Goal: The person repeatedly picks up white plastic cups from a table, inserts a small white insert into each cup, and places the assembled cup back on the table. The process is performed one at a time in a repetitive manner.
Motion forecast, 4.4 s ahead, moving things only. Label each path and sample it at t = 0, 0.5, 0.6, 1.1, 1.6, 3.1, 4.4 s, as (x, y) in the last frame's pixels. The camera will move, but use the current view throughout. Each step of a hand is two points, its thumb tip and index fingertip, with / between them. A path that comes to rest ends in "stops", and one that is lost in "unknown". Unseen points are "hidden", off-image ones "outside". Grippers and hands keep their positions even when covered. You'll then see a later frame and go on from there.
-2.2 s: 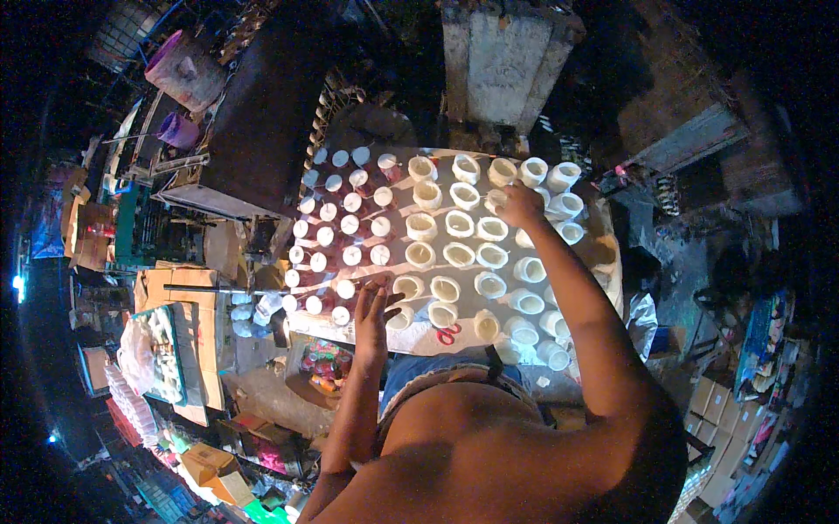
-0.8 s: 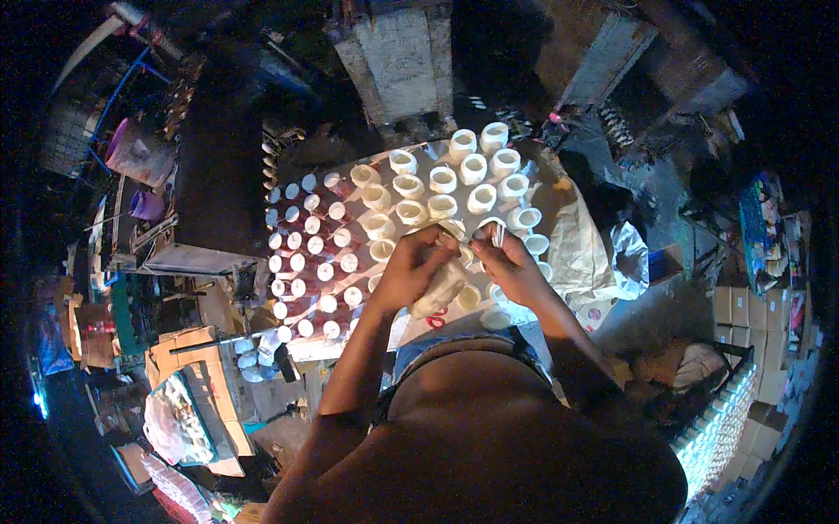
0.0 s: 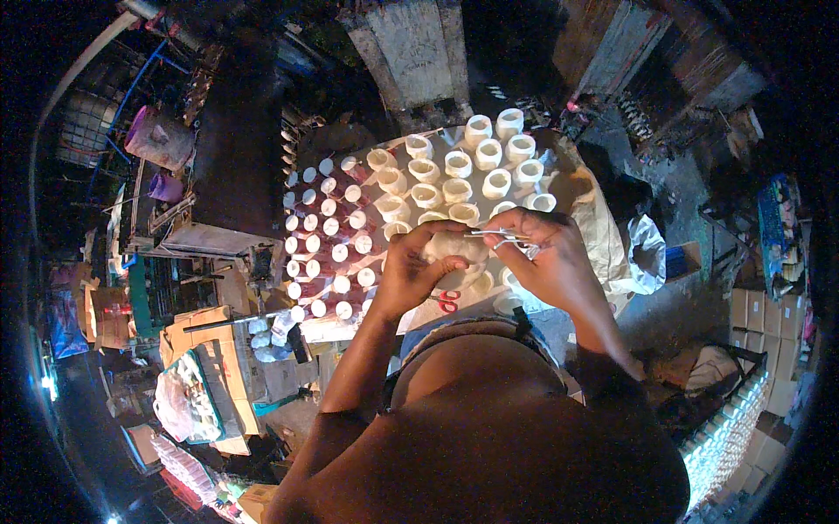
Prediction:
white cup-shaped mold: (452, 249) (454, 248) (455, 249) (459, 256) (457, 252) (438, 230) (453, 205)
bunch of thin white wick inserts: (513, 241) (512, 278) (510, 282) (480, 277) (476, 273) hidden hidden
left hand: (466, 264)/(461, 228) (463, 263)/(455, 235) (462, 266)/(453, 236) (471, 283)/(456, 235) (475, 279)/(459, 229) (394, 219)/(421, 202) (410, 202)/(415, 193)
right hand: (490, 242)/(493, 230) (495, 260)/(495, 254) (490, 262)/(491, 258) (483, 271)/(479, 263) (477, 255)/(475, 244) (450, 244)/(455, 233) (457, 220)/(461, 215)

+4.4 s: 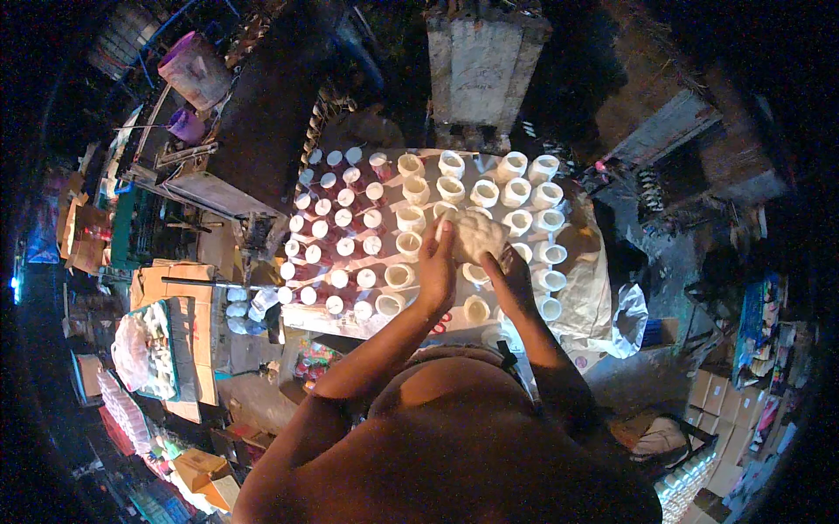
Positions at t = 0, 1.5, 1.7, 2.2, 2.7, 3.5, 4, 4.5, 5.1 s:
white cup-shaped mold: (477, 234) (482, 168) stops
white cup-shaped mold: (513, 166) (511, 159) (479, 246) (469, 316) (484, 313) (493, 276) (488, 273) (492, 275) (490, 283)
bunch of thin white wick inserts: hidden hidden hidden (523, 271) (549, 277) (557, 296) (531, 289) (524, 290) (516, 294)
left hand: (444, 223)/(446, 213) (418, 258)/(424, 254) (444, 217)/(478, 229) (499, 272)/(499, 278) (494, 264)/(495, 271) (501, 292)/(497, 246) (480, 281)/(500, 248) (488, 291)/(501, 243) (491, 296)/(506, 244)
right hand: (482, 253)/(484, 247) (528, 166)/(525, 157) (504, 250)/(502, 228) (522, 280)/(528, 272) (518, 278)/(517, 276) (526, 289)/(534, 283) (514, 290)/(523, 286) (508, 289)/(516, 281) (506, 285)/(511, 280)

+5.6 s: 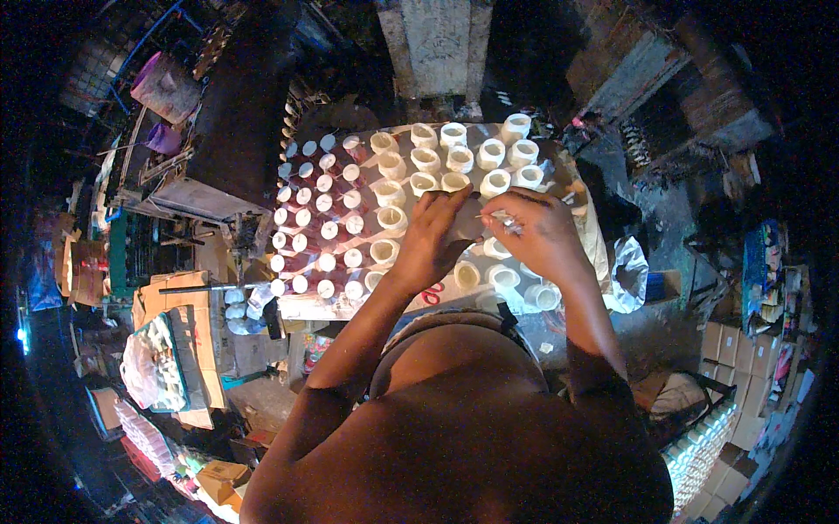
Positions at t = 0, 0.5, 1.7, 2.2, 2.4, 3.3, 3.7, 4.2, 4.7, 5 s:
white cup-shaped mold: (465, 220) (463, 225) (442, 219) (447, 226) (456, 224) (444, 210) (419, 208) (443, 206) (477, 187) (483, 107)
bunch of thin white wick inserts: (506, 223) (494, 226) (527, 224) (468, 242) (472, 242) (488, 240) (490, 230) (506, 236) (509, 202) hidden
left hand: (471, 242)/(469, 185) (471, 245)/(473, 186) (420, 199)/(438, 196) (437, 208)/(458, 202) (422, 204)/(451, 197) (418, 193)/(397, 177) (418, 196)/(392, 173) (411, 185)/(429, 179) (446, 184)/(455, 183) (402, 200)/(409, 189)
right hand: (492, 219)/(493, 211) (480, 224)/(485, 213) (503, 217)/(509, 217) (461, 244)/(466, 234) (469, 231)/(476, 218) (471, 235)/(466, 214) (488, 234)/(486, 220) (496, 241)/(497, 233) (478, 205)/(497, 198) (492, 117)/(503, 109)

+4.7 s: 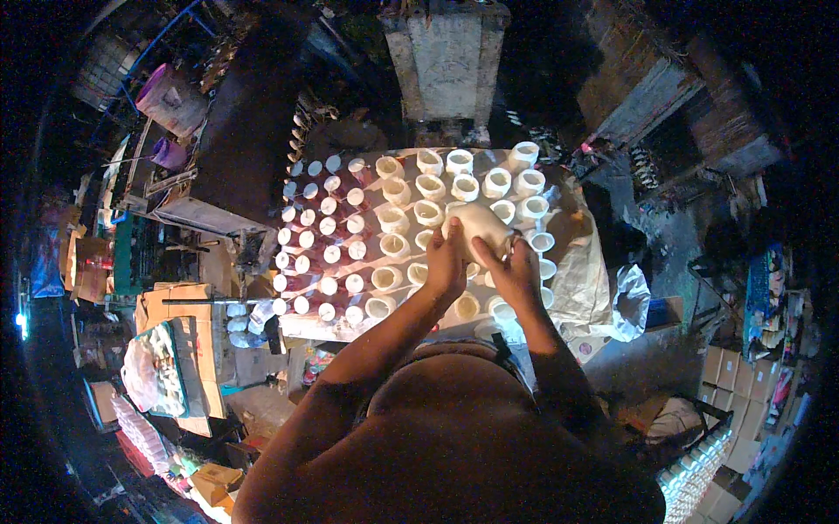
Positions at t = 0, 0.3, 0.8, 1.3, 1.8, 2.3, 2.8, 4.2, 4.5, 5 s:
white cup-shaped mold: (478, 232) (491, 146) stops
white cup-shaped mold: (496, 182) (496, 182) (496, 182) (499, 183) (470, 243) (486, 309) (475, 314) (474, 296) (471, 300) (463, 286)
bunch of thin white wick inserts: (511, 241) hidden hidden hidden hidden (519, 266) (536, 268) (516, 302) (501, 307) (567, 278)
left hand: (450, 219)/(459, 217) (404, 234)/(412, 221) (343, 298)/(349, 288) (364, 285)/(370, 278) (448, 204)/(468, 212) (492, 272)/(494, 269) (480, 280)/(482, 261) (487, 318)/(483, 256) (487, 315)/(480, 255) (453, 262)/(444, 243)
right hand: (480, 244)/(500, 235) (500, 149)/(512, 140) (495, 159)/(493, 148) (508, 172)/(509, 174) (499, 278)/(507, 247) (510, 276)/(513, 269) (506, 275)/(508, 272) (500, 295)/(506, 285) (494, 295)/(496, 284) (540, 274)/(552, 263)

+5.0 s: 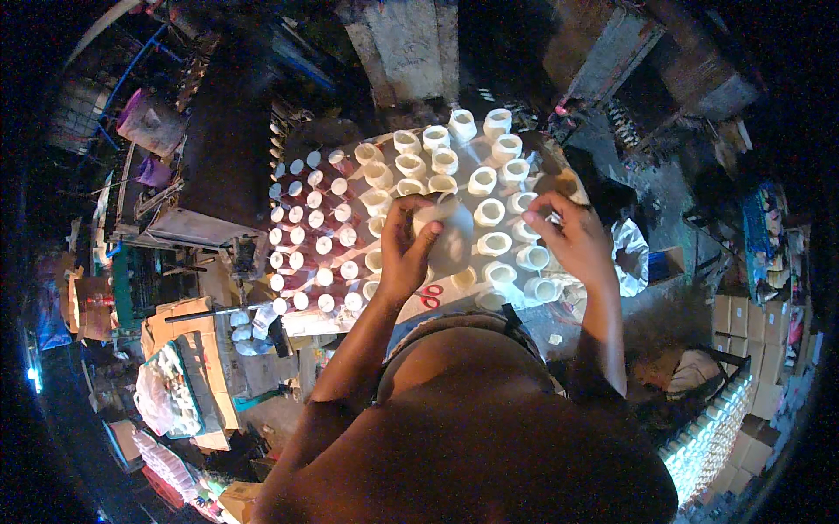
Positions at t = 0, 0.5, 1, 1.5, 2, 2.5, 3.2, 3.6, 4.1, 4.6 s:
white cup-shaped mold: (446, 234) (439, 228) (434, 225) (454, 225) (433, 206) (419, 200) (458, 203) (474, 142) stops
bunch of thin white wick inserts: (552, 220) (483, 246) (480, 244) (478, 241) (476, 239) (498, 221) (494, 203) hidden hidden hidden
left hand: (436, 220)/(424, 205) (418, 212)/(448, 206) (394, 212)/(423, 200) (399, 208)/(419, 199) (399, 199)/(382, 185) (393, 200)/(379, 179) (434, 196)/(446, 193) (387, 230)/(392, 222) (363, 270)/(369, 262) (434, 221)/(455, 225)
right hand: (524, 220)/(535, 209) (466, 243)/(469, 233) (450, 239)/(457, 225) (447, 231)/(451, 217) (458, 234)/(452, 211) (476, 226)/(478, 222) (457, 210)/(475, 206) (476, 145)/(482, 135) (480, 160)/(481, 145) (489, 190)/(487, 178)

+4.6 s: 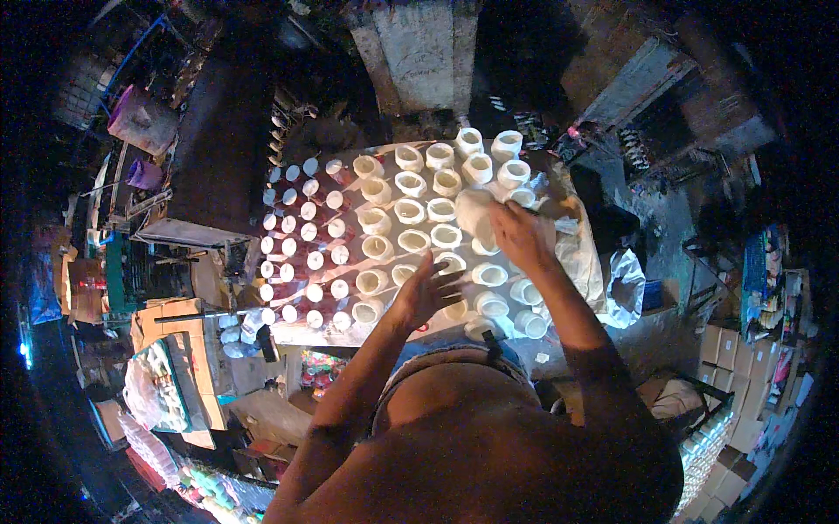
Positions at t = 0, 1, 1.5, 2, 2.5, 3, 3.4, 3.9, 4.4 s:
white cup-shaped mold: (477, 214) (484, 307) (490, 304) (489, 309) (489, 312) (487, 310) (489, 299) (465, 263) (477, 278)
bunch of thin white wick inserts: hidden (545, 307) (555, 342) (545, 367) (536, 342) (523, 340) (546, 324) (569, 307) (551, 312)
left hand: (430, 254)/(452, 257) (501, 308)/(500, 282) (499, 332)/(508, 277) (498, 333)/(510, 295) (499, 346)/(506, 295) (496, 344)/(505, 294) (496, 328)/(501, 286) (432, 227)/(471, 229) (454, 246)/(487, 246)
right hand: (491, 226)/(491, 212) (520, 300)/(521, 294) (534, 326)/(543, 318) (537, 341)/(542, 337) (527, 331)/(530, 318) (520, 331)/(521, 321) (526, 310)/(528, 299) (549, 302)/(553, 299) (495, 312)/(501, 302)

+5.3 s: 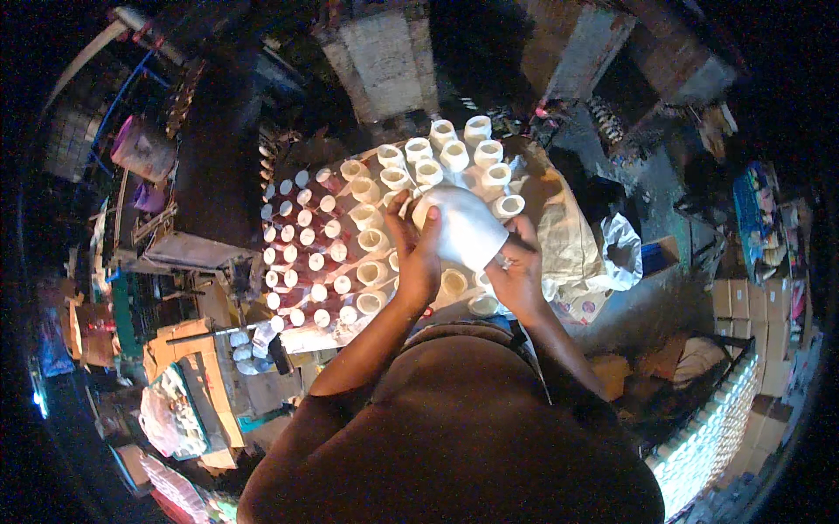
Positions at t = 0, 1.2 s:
bunch of thin white wick inserts: (507, 263) (494, 209)
left hand: (430, 212)/(413, 193) (412, 217)/(421, 212)
right hand: (477, 252)/(479, 233) (467, 207)/(480, 208)

